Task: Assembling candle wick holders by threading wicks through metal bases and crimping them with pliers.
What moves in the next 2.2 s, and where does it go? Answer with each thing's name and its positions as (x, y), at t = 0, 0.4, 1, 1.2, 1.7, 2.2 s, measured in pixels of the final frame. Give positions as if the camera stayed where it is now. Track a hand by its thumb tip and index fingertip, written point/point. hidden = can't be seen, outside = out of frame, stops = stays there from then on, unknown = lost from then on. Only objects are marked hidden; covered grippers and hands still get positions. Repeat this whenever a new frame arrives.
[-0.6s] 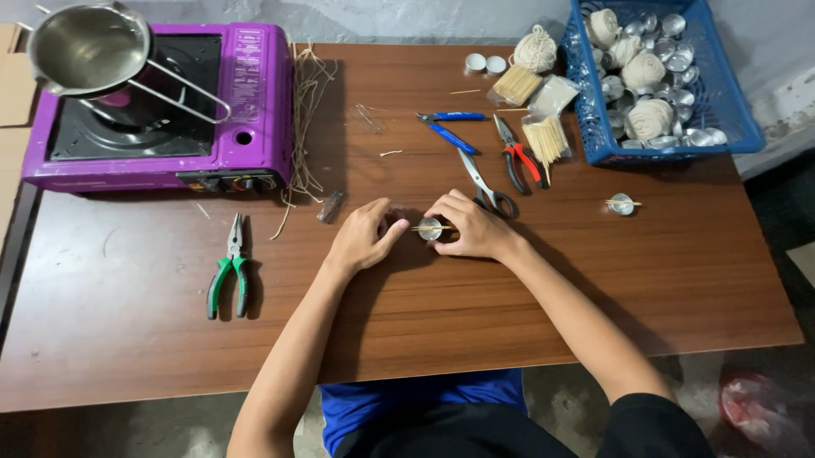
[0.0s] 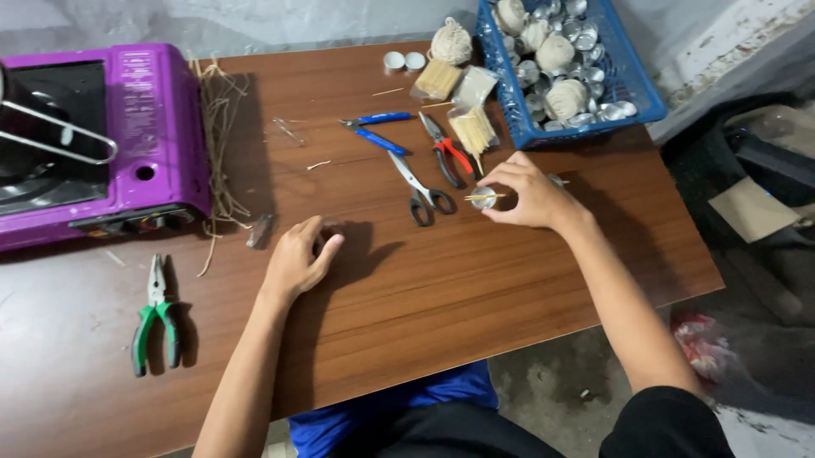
small metal tealight cup with wick and wooden stick: (484, 197) (519, 190) (520, 187) stops
right hand: (485, 213)/(481, 186) (521, 207)/(519, 181) (524, 207)/(519, 180) (524, 206)/(519, 181) stops

